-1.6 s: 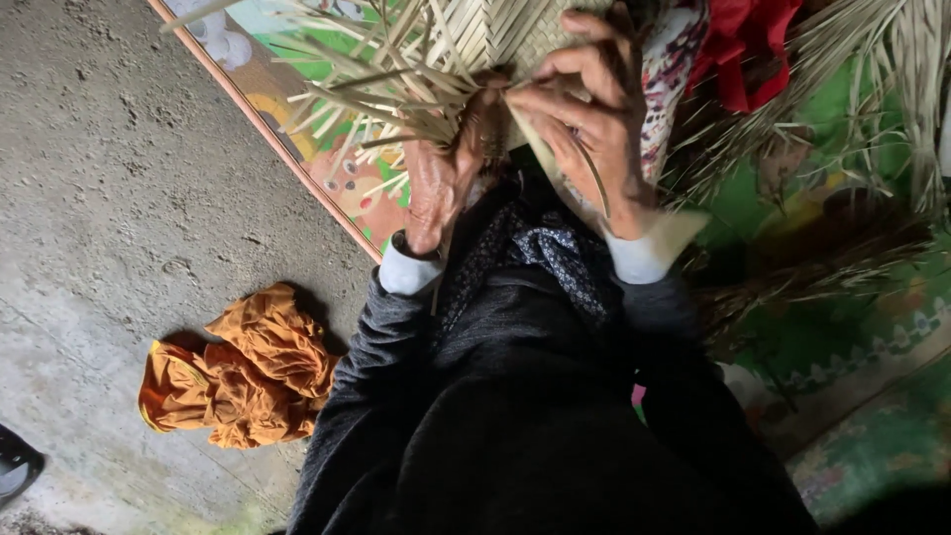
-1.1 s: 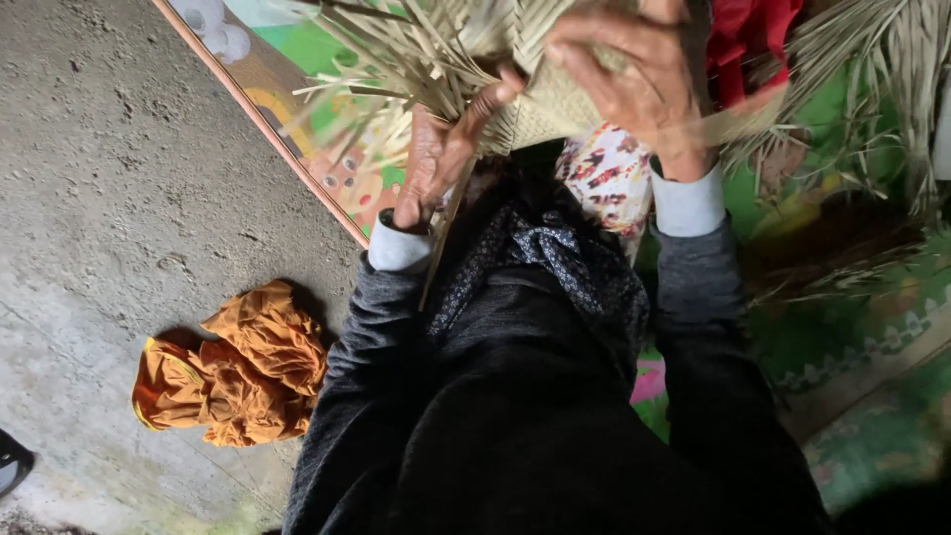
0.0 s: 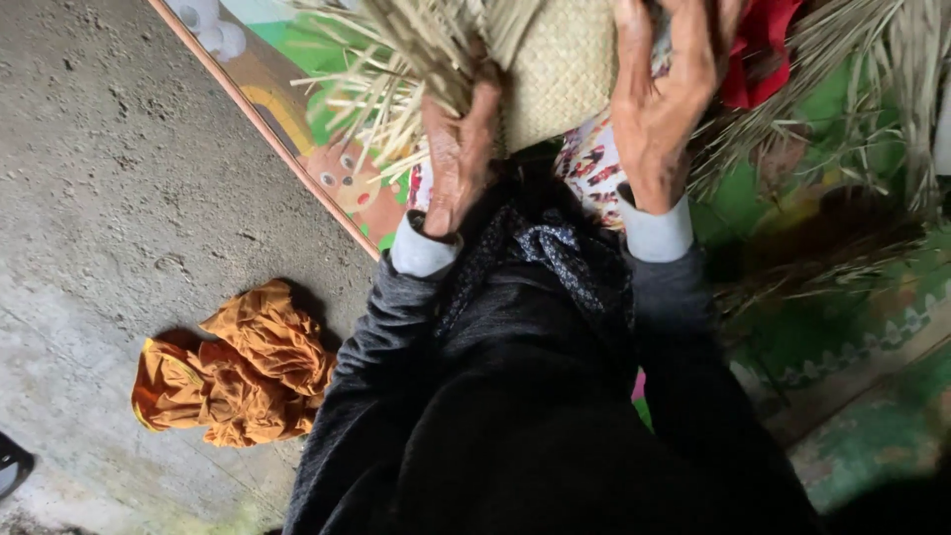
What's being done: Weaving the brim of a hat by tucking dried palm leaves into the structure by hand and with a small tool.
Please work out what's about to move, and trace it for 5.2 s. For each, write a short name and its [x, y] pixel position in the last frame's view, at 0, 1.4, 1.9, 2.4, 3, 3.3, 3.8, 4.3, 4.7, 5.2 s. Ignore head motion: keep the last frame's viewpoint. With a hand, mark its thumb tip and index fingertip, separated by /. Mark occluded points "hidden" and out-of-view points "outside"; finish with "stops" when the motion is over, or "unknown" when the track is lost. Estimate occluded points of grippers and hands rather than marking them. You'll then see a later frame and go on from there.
partly woven palm-leaf hat: [528, 62] [517, 65] [517, 64] [517, 67] [498, 70] [497, 73] [503, 75] [508, 81] [512, 78] [507, 70]
left hand: [491, 78]/[486, 58] [499, 114]/[517, 99] [468, 108]/[478, 89] [469, 70]/[479, 50] [516, 94]/[481, 33] [479, 113]/[482, 53] [504, 93]/[474, 50] [505, 89]/[492, 59] [439, 95]/[486, 77] [454, 118]/[510, 98]

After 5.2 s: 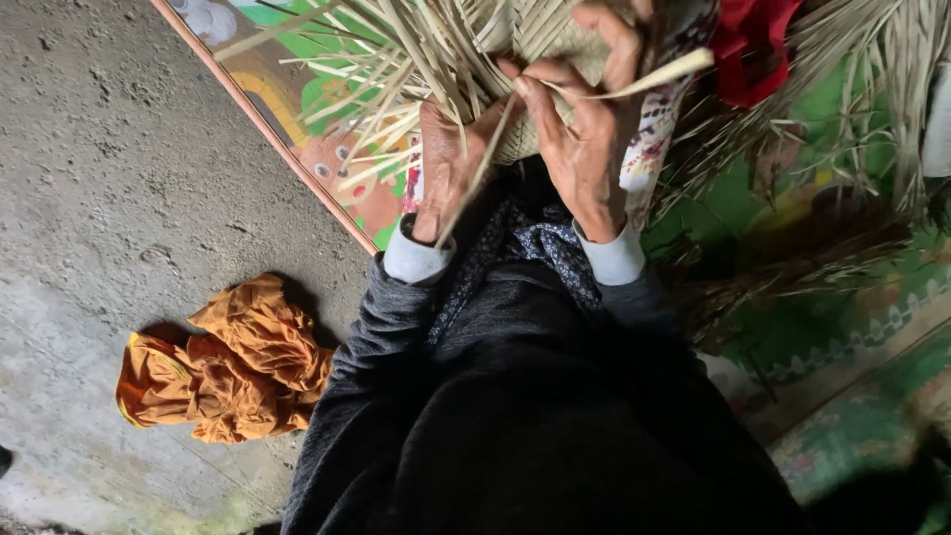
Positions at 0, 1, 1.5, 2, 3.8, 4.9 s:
partly woven palm-leaf hat: [513, 59] [519, 66] [508, 72] [530, 72] [510, 71] [514, 78]
left hand: [455, 108]/[513, 88] [463, 108]/[482, 101] [508, 89]/[521, 34] [515, 92]/[505, 61] [491, 94]/[514, 61] [445, 110]/[506, 105]
right hand: [504, 67]/[524, 75] [549, 19]/[555, 21] [513, 33]/[506, 39] [575, 33]/[580, 9] [535, 63]/[540, 52] [543, 97]/[558, 81]

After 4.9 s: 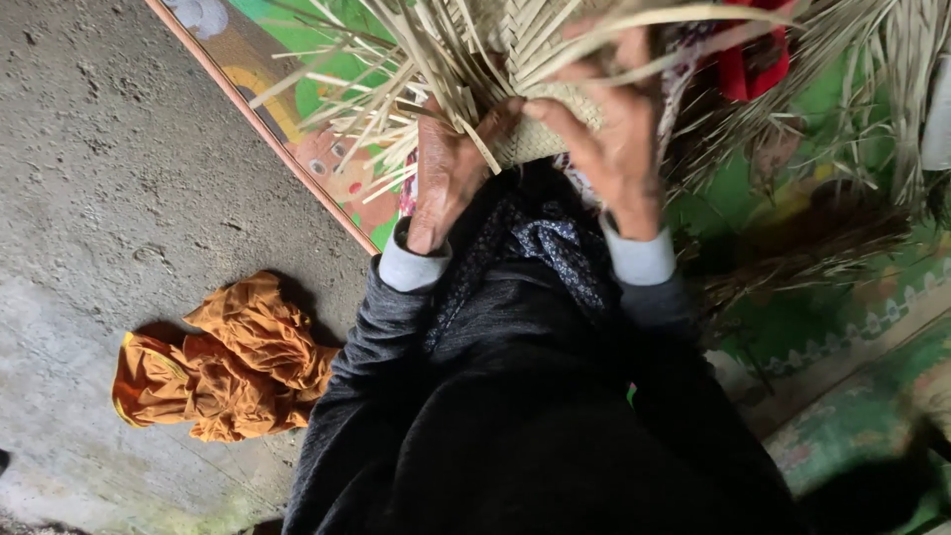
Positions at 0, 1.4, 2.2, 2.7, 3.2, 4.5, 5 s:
partly woven palm-leaf hat: [508, 71] [518, 62] [516, 30] [518, 33] outside outside outside
left hand: [439, 105]/[500, 100] [530, 102]/[482, 69] [546, 91]/[523, 18] [512, 58]/[506, 53] [567, 14]/outside [528, 82]/[493, 38] [516, 73]/[487, 27]
right hand: [538, 91]/[553, 74] [543, 78]/[548, 76] [538, 91]/[518, 43] [532, 61]/[552, 33] [597, 38]/[603, 35] [539, 59]/[553, 64] [538, 72]/[547, 74]

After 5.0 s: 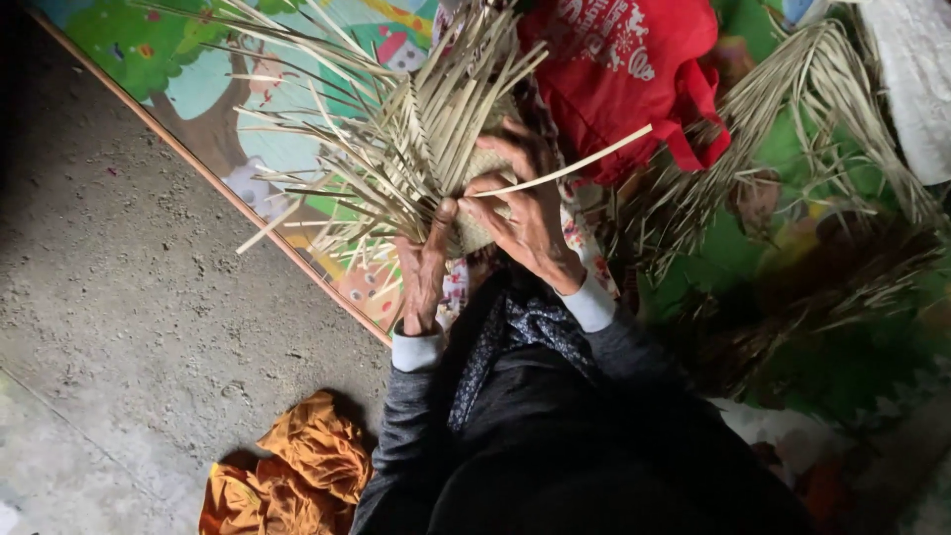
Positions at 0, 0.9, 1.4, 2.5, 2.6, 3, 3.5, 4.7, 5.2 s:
partly woven palm-leaf hat: [438, 156] [438, 162] [437, 162] [445, 179] [442, 180] [450, 176] [452, 153] [435, 145] [434, 135]
left hand: [452, 199]/[435, 173] [455, 204]/[453, 189] [454, 218]/[449, 208] [358, 246]/[438, 215] [397, 247]/[428, 205] [469, 207]/[464, 200] [443, 175]/[443, 149] [412, 138]/[393, 153] [429, 182]/[407, 148]
right hand: [462, 195]/[472, 194] [460, 199]/[467, 196] [456, 197]/[466, 197] [473, 182]/[482, 179] [476, 178]/[488, 174] [506, 142]/[512, 104] [507, 143]/[494, 106] [437, 142]/[439, 138] [433, 118]/[450, 122]

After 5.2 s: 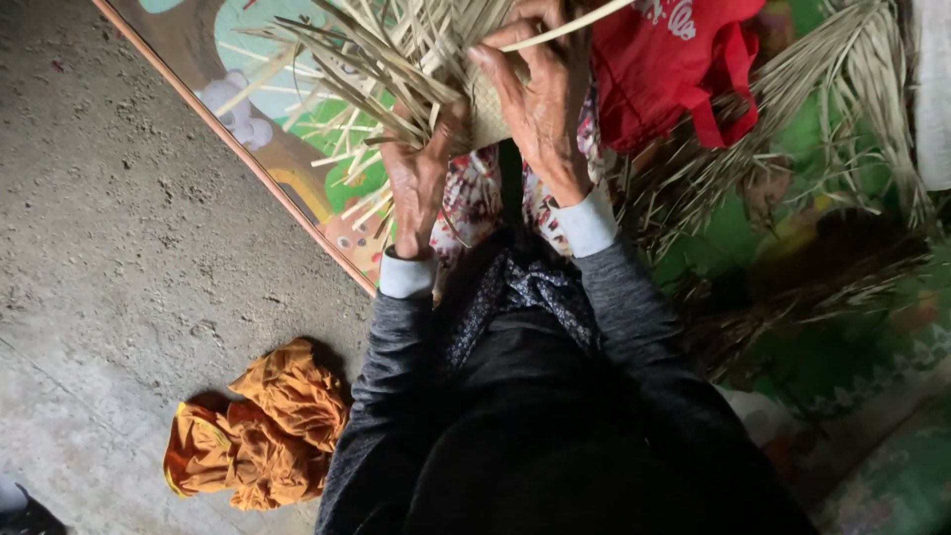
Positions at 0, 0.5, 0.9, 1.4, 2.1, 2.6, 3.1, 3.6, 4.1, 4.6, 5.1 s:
partly woven palm-leaf hat: [468, 62] [466, 50] [462, 51] [477, 48] [474, 61] [474, 63] [485, 43] [480, 43] [477, 68] [465, 68] [469, 70]
left hand: [455, 120]/[431, 75] [451, 85]/[453, 66] [465, 106]/[406, 90] [479, 97]/[451, 60] [462, 91]/[460, 85] [451, 102]/[458, 74] [480, 84]/[478, 76] [489, 97]/[472, 78] [469, 92]/[462, 89] [456, 101]/[452, 118] [458, 92]/[390, 103]
right hand: [473, 41]/[492, 48] [462, 57]/[493, 54] [475, 57]/[498, 54] [531, 36]/outside [473, 88]/[482, 71] [491, 82]/[490, 66] [558, 7]/[561, 37] [439, 88]/[470, 61] [509, 63]/[512, 47] [456, 114]/[478, 95] [479, 89]/[484, 84]

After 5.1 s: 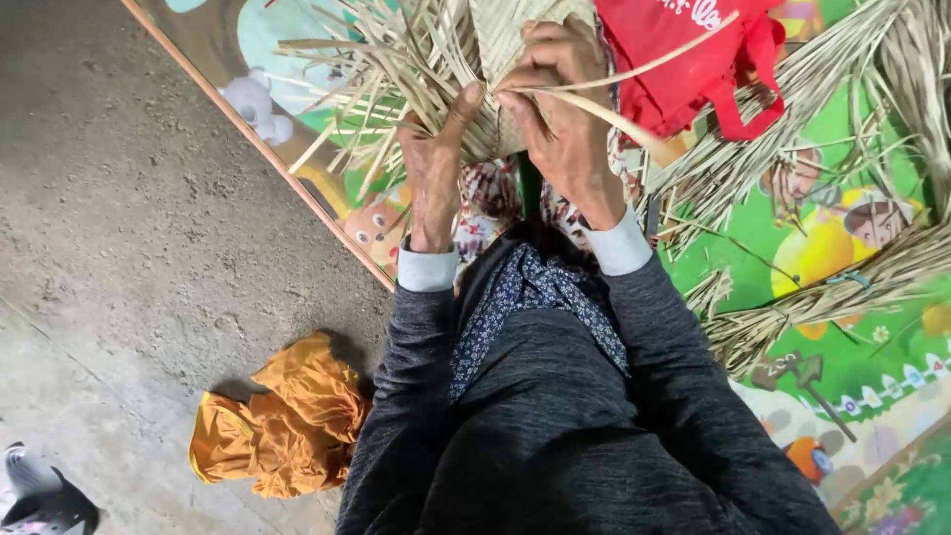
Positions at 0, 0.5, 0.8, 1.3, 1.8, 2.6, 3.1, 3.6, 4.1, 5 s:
partly woven palm-leaf hat: [487, 67] [500, 61] [499, 60] [508, 60] [502, 63] [508, 67] [505, 69] [506, 70] [509, 70] [524, 74]
left hand: [477, 89]/[408, 101] [505, 113]/[478, 77] [503, 105]/[495, 84] [447, 103]/[466, 81] [513, 111]/[481, 53] [513, 112]/[485, 115] [509, 104]/[424, 61] [511, 106]/[469, 58] [520, 104]/[445, 61] [536, 120]/[512, 96]
right hand: [498, 86]/[503, 81] [512, 74]/[510, 68] [512, 77]/[511, 72] [510, 78]/[520, 64] [480, 67]/[481, 57] [530, 39]/[540, 39] [547, 90]/[546, 77] [505, 97]/[512, 70] [511, 77]/[518, 78] unknown

